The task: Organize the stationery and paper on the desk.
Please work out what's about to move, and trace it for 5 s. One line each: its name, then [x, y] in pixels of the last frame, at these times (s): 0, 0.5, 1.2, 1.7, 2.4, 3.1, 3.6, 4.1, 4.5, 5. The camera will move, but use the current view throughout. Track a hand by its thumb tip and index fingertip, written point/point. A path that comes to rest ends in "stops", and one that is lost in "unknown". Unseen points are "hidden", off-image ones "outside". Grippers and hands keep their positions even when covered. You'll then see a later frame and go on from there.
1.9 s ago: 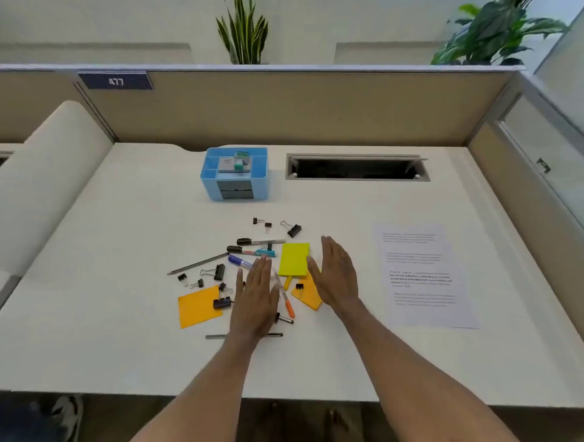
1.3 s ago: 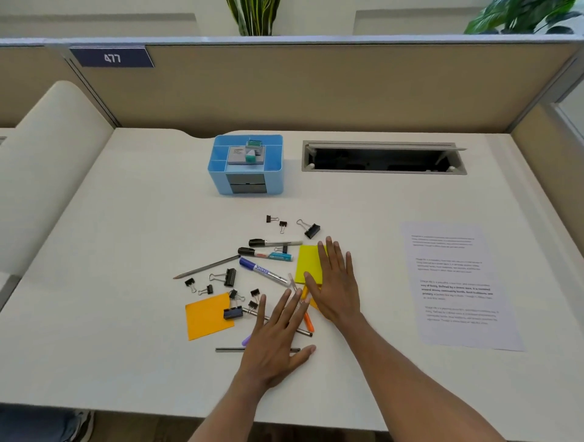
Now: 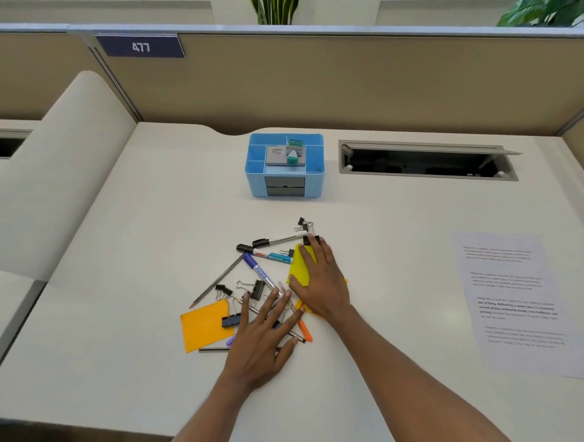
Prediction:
printed paper sheet: [518, 301] [518, 301] [518, 301] [518, 301] [518, 301] [518, 301] [507, 299] [512, 304] [513, 300] [473, 278]
lime green sticky note pad: [301, 265] [264, 263] [242, 259] stops
orange sticky note pad: [306, 305] [271, 301] [267, 284] stops
orange sticky note pad: [206, 325] [171, 325] [144, 323] stops
blue-capped marker: [260, 272] [225, 267] [199, 263] [198, 264] [206, 267] stops
teal marker with black cap: [265, 254] [228, 250] [200, 246] [206, 246] stops
grey pen with black cap: [277, 241] [243, 234] [221, 229] stops
dark striped pencil: [216, 282] [189, 279] [162, 277] stops
dark striped pencil: [224, 349] [188, 346] [166, 341] [167, 341] [183, 336] stops
silver and black pencil: [272, 321] [242, 318] [213, 311] stops
purple pen: [232, 340] [197, 338] [173, 331] [175, 329] [200, 305] stops
orange-capped pen: [299, 323] [266, 317] [241, 309] [238, 304] [233, 300] stops
large black binder clip: [311, 240] [272, 237] [246, 234] stops
large black binder clip: [231, 321] [196, 318] [169, 313] stops
large black binder clip: [258, 290] [228, 287] [202, 283] stops
small black binder clip: [301, 221] [271, 217] [269, 215] [263, 219] [256, 225] stops
small black binder clip: [306, 227] [291, 215] [291, 215] [280, 218] [265, 226] stops
left hand: [294, 338]/[298, 306] [259, 332]/[262, 300] [236, 320]/[237, 288] [233, 325]/[234, 293] [287, 296]/[281, 266] [487, 282]/[472, 255] [466, 240]/[449, 224] [469, 236]/[456, 232] [462, 234]/[466, 234] [418, 216]/[418, 214]
right hand: [291, 275]/[302, 245] [256, 273]/[265, 242] [245, 250]/[258, 221] [243, 234]/[259, 213] [306, 270]/[318, 241] [520, 326]/[546, 305] [539, 340]/[564, 321] [538, 341]/[564, 323] [552, 337]/[575, 320] [533, 305]/[531, 297]

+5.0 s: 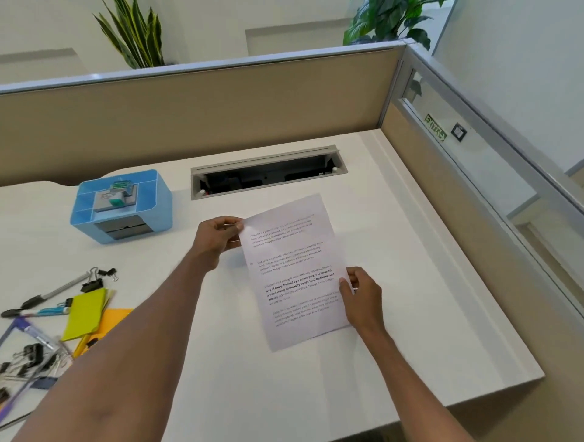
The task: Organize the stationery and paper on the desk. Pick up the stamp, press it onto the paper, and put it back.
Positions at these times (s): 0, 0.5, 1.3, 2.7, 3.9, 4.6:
printed paper sheet: [294, 272] [204, 318] [193, 322] [185, 320] stops
green-handled stamp: [119, 194] [119, 194] [119, 194] [118, 194] [103, 190] [102, 190]
grey lidded ink pad: [113, 198] [113, 198] [113, 198] [108, 199] [101, 199] [101, 199]
left hand: [242, 227]/[243, 226] [153, 264]/[153, 262] [143, 271]/[144, 269] [107, 207]/[109, 188] [90, 173]/[103, 181] [91, 174]/[104, 180]
right hand: [343, 281]/[341, 274] [244, 324]/[247, 319] [231, 331]/[227, 318] [104, 201]/[117, 185] [99, 185]/[94, 173] [96, 186]/[93, 173]

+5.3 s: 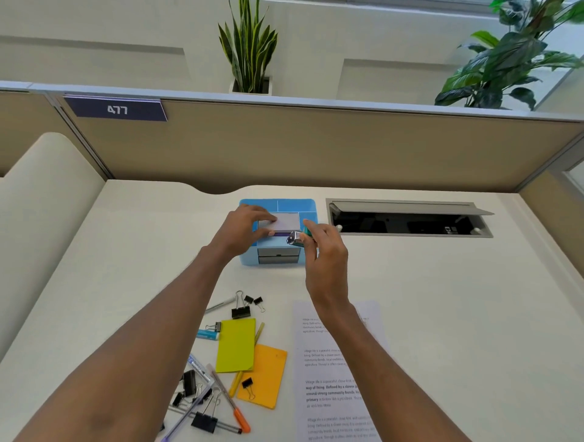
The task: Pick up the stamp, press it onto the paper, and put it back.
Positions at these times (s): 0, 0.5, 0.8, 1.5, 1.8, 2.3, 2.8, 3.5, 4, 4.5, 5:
green-handled stamp: [299, 237] [332, 271] [370, 352] outside outside outside outside [410, 363] [313, 241] [289, 227] [285, 223]
left hand: [271, 231]/[273, 218] [280, 247]/[278, 223] [338, 365]/[343, 326] [352, 422]/[367, 389] [352, 422]/[367, 390] [352, 422]/[367, 389] [351, 424]/[366, 390] [363, 422]/[372, 393] [301, 288]/[303, 265] [275, 248]/[267, 226] [272, 251]/[267, 227]
right hand: [308, 235]/[310, 218] [338, 273]/[341, 254] [377, 357]/[377, 336] outside outside outside outside [418, 370]/[420, 352] [314, 249]/[320, 234] [283, 237]/[288, 227] [278, 236]/[287, 222]

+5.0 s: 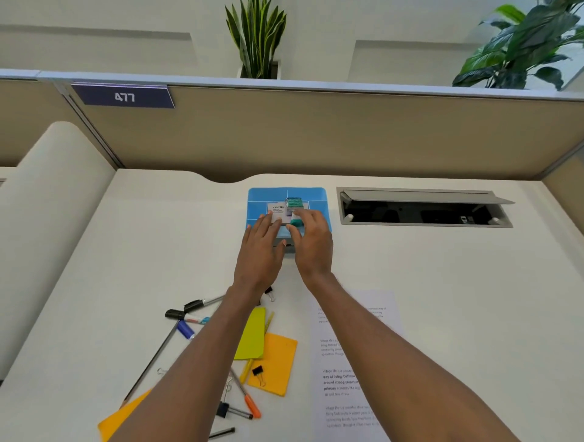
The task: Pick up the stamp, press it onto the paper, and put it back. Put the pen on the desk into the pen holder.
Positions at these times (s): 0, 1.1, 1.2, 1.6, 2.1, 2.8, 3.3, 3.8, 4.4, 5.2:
blue-capped marker: [187, 331] [187, 331] [187, 331] [190, 327] [197, 320] [258, 191] [253, 202] stops
teal marker with black cap: [190, 318] [190, 318] [190, 318] [190, 318] [180, 311] [194, 322] [185, 292] [248, 204] [260, 201] [262, 204]
grey pen with black cap: [205, 303] [205, 303] [205, 303] [205, 303] [205, 303] [205, 303] [205, 303] [205, 303] [217, 297] [239, 200]
left hand: [282, 240]/[276, 216] [165, 386]/[164, 367] [164, 398]/[162, 378] [166, 373]/[168, 360] [164, 326]/[173, 301] [163, 327]/[168, 318] [164, 273]/[164, 262] [219, 230]/[214, 218] [193, 310]/[201, 297] [227, 183]/[224, 171]
right hand: [288, 226]/[297, 211] [227, 369]/[227, 362] [223, 370]/[221, 362] [183, 341]/[191, 328] [192, 336]/[191, 320] [254, 187]/[252, 183] [239, 201]/[240, 186] [240, 202]/[242, 176] [257, 194]/[257, 193] [277, 225]/[274, 214]

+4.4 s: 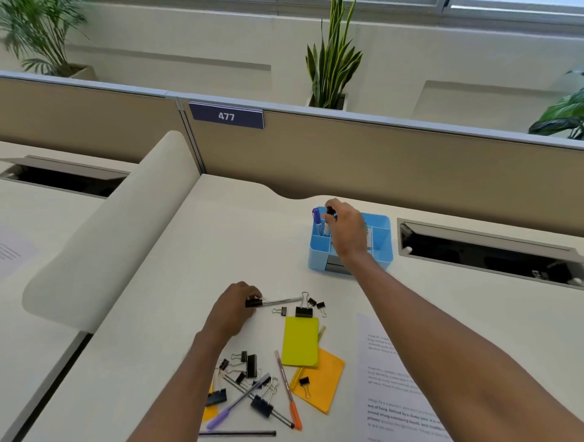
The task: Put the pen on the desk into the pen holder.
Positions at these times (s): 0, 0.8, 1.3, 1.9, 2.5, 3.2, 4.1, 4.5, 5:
grey pen with black cap: [273, 302] [317, 215] [319, 219] [317, 225] stops
dark striped pencil: [212, 346] [212, 346] [212, 346] [212, 346] [212, 346] [212, 346] [212, 355] [212, 327] [253, 309]
dark striped pencil: [235, 434] [235, 434] [235, 434] [235, 434] [228, 428] [227, 413] [327, 219] [311, 231] [311, 231]
left hand: [251, 309]/[259, 299] [310, 199]/[308, 188] [322, 215]/[320, 207] [264, 282]/[262, 261] [207, 412]/[212, 398] [216, 432]/[221, 415] [170, 382]/[181, 373] [189, 353]/[191, 347] [245, 315]/[241, 305]
right hand: [328, 213]/[327, 212] [346, 244]/[344, 233] [357, 301]/[351, 289] [314, 342]/[310, 326] outside/[245, 437] [246, 417]/[239, 405] [325, 218]/[330, 219] [321, 229]/[327, 222] [258, 315]/[255, 306]

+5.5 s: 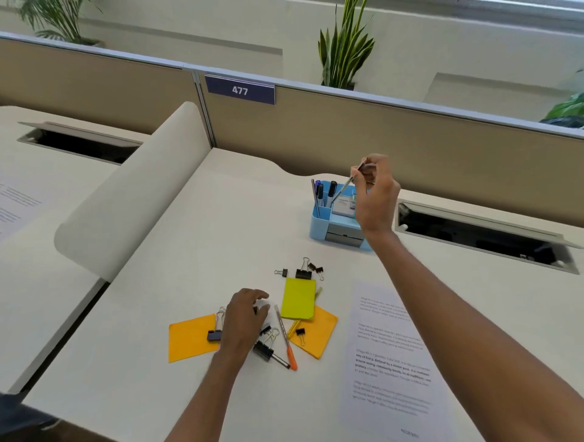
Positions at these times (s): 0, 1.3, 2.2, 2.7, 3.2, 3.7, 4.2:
dark striped pencil: [345, 187] [316, 199] stops
silver and black pencil: [272, 355] [246, 340] [284, 336] [338, 209] [325, 191] [316, 198] [317, 199]
purple pen: hidden [241, 342] [245, 328] [246, 326] [249, 320] [249, 320] [238, 333]
large black binder clip: [263, 351] [263, 348] [255, 342] [258, 338] stops
left hand: [265, 305]/[267, 295] [242, 352]/[241, 340] [251, 354]/[250, 339] [254, 357]/[252, 340] [258, 357]/[256, 338] [256, 352]/[253, 332] [226, 365]/[222, 346]
right hand: [356, 168]/[363, 165] [259, 356]/[269, 339] [316, 345]/[307, 331] [336, 220]/[336, 217] [322, 204]/[327, 200] [321, 207]/[326, 202] [266, 330]/[268, 322]

